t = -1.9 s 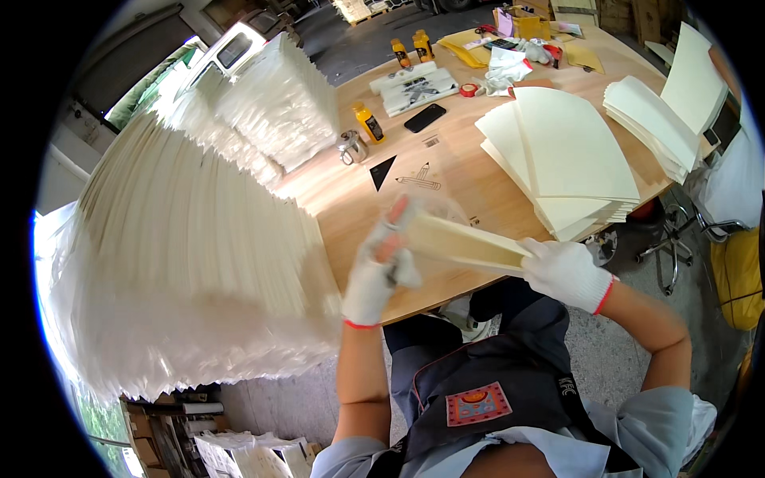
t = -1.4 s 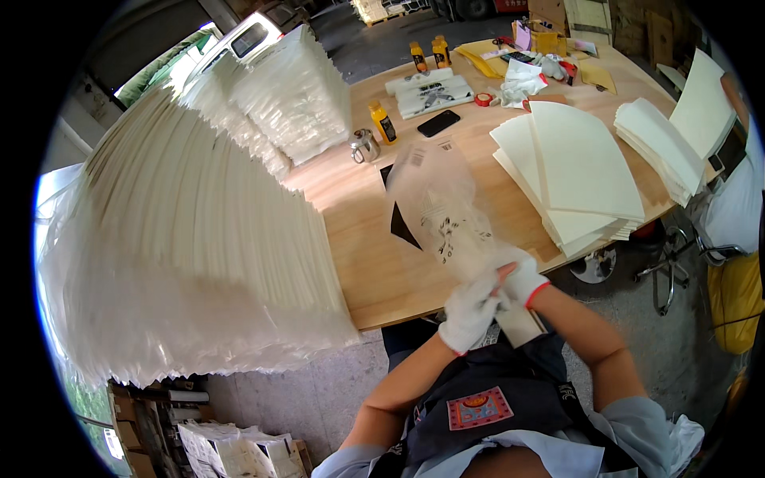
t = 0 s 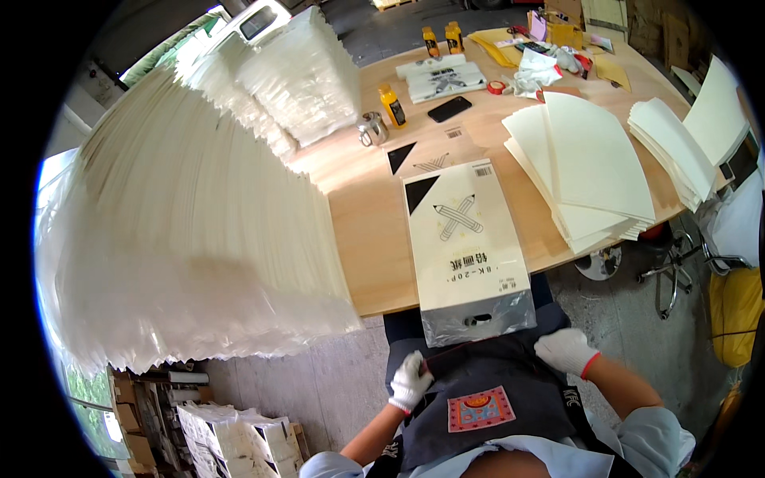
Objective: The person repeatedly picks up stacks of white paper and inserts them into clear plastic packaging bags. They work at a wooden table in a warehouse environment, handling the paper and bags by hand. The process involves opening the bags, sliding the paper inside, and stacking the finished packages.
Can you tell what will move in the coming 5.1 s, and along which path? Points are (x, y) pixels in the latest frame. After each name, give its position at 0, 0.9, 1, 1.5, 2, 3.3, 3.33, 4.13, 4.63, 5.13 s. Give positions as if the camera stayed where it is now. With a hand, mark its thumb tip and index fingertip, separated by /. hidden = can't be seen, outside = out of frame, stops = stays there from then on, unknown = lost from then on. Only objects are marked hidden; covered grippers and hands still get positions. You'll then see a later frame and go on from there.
stack of white paper sheets: (464, 237) (178, 121) (100, 115) hidden hidden hidden hidden hidden hidden hidden
clear printed plastic bag: (466, 247) (156, 133) (84, 136) hidden hidden hidden hidden hidden hidden hidden
clear printed plastic bag: (435, 155) (435, 155) (435, 155) (435, 155) (444, 191) (482, 216) (467, 214) (437, 219) (440, 273) (420, 258)
stack of white paper sheets: (594, 155) (594, 155) (594, 155) (594, 155) (594, 155) (594, 155) (594, 155) (575, 215) (558, 236) (503, 290)
right hand: (544, 354)/(549, 353) (297, 66)/(274, 78) (140, 62)/(142, 75) (261, 175)/(282, 189) (509, 280)/(502, 290) (498, 262)/(493, 236) (510, 255)/(506, 233) (545, 286)/(549, 260) (555, 270)/(553, 259) (531, 293)/(533, 290)

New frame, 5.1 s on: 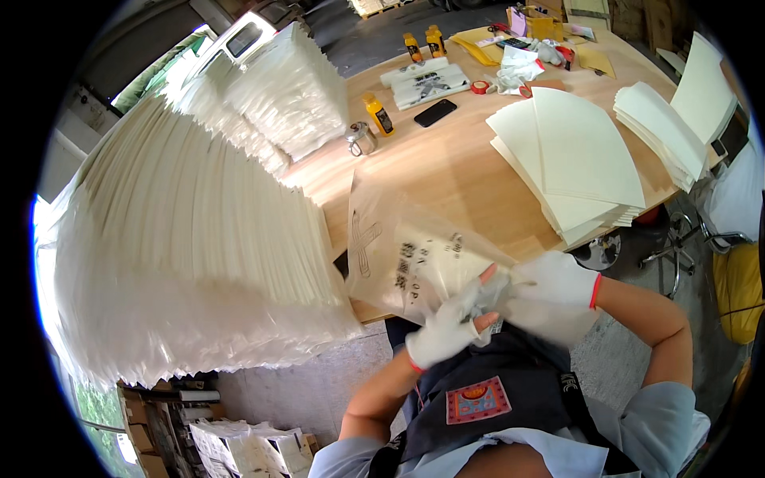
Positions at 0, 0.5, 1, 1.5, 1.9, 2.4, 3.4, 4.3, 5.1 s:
clear printed plastic bag: (412, 261) (448, 227) (447, 271) (459, 275) (459, 253) (326, 144) hidden hidden hidden
stack of white paper sheets: (496, 287) (470, 252) (454, 279) (460, 274) (456, 242) (335, 139) hidden hidden hidden
tall stack of bagged paper packs: (185, 245) (185, 245) (185, 245) (185, 245) (185, 245) (185, 245) (190, 257) (177, 268) (200, 238)
left hand: (485, 316)/(487, 276) (500, 263)/(506, 254) (426, 334)/(420, 336) (439, 359)/(434, 363) (409, 332)/(410, 335) (247, 252)/(236, 234) (320, 312)/(317, 305) (303, 351)/(303, 350) (246, 311)/(250, 309)
right hand: (525, 287)/(527, 284) (492, 291)/(491, 275) (526, 315)/(533, 313) (525, 343)/(527, 342) (532, 283)/(530, 290) (415, 195)/(392, 198) (336, 263)/(326, 253) (316, 294)/(322, 282) (274, 283)/(293, 274)

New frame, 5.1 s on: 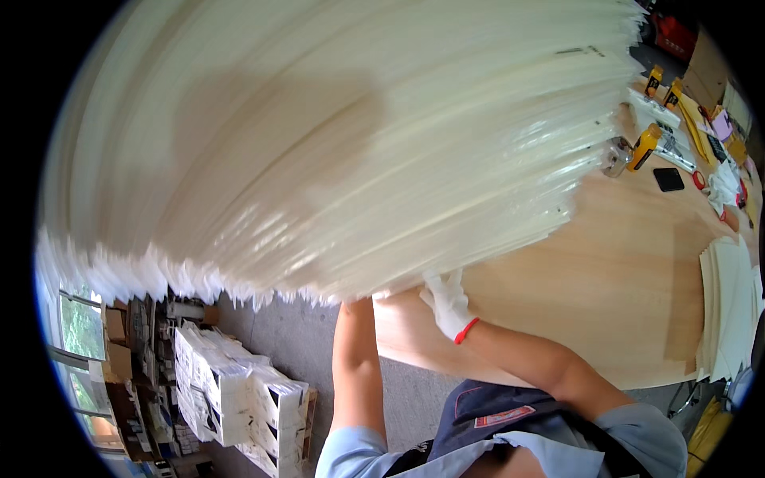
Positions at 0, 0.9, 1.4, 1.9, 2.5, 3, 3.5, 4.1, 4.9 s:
tall stack of bagged paper packs: (323, 143) (407, 101) (403, 67) (390, 44) (376, 57) stops
folded bundle of printed plastic bags: (669, 143) (669, 143) (669, 143) (669, 143) (669, 143) (662, 147) (660, 130) (707, 204) (638, 309)
left hand: (331, 263)/(333, 258) (386, 242)/(385, 234) (368, 181)/(372, 172) (366, 180)/(357, 181) (565, 283)/(563, 271) (579, 283)/(589, 267) (582, 281)/(591, 267) (602, 273)/(597, 248) (610, 319)/(610, 301)
right hand: (428, 272)/(447, 261) (504, 243)/(541, 225) (486, 187)/(521, 176) (512, 194)/(530, 180) (651, 202)/(655, 193) (659, 156)/(657, 139) (671, 147)/(672, 133) (706, 235)/(706, 213) (627, 334)/(627, 310)

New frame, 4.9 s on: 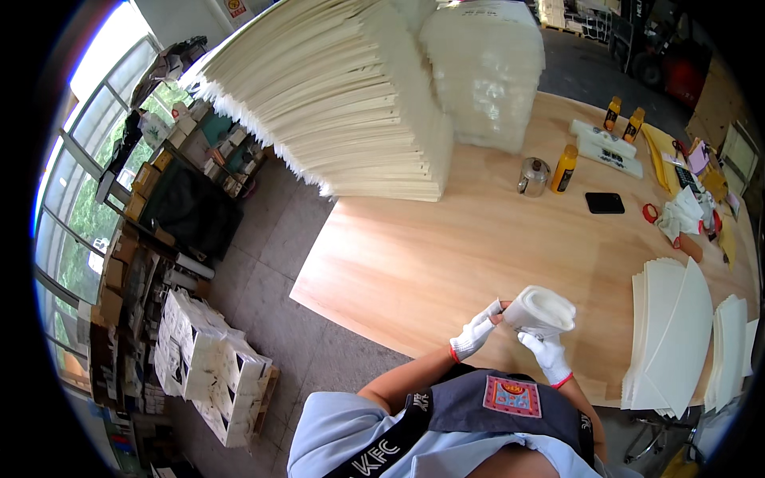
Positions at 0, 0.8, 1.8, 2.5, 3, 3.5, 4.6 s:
folded bundle of printed plastic bags: (538, 313) (523, 313) (509, 344) (509, 369) (509, 369) (505, 371) (492, 374)
left hand: (502, 316)/(511, 303) (498, 317)/(504, 304) (492, 324)/(498, 318) (487, 338)/(497, 331) (487, 339)/(498, 331) (490, 332)/(499, 325) (489, 342)/(491, 331)
right hand: (523, 335)/(528, 313) (525, 342)/(529, 320) (536, 331)/(524, 323) (537, 348)/(538, 343) (538, 349)/(538, 345) (534, 338)/(532, 331) (523, 351)/(523, 337)

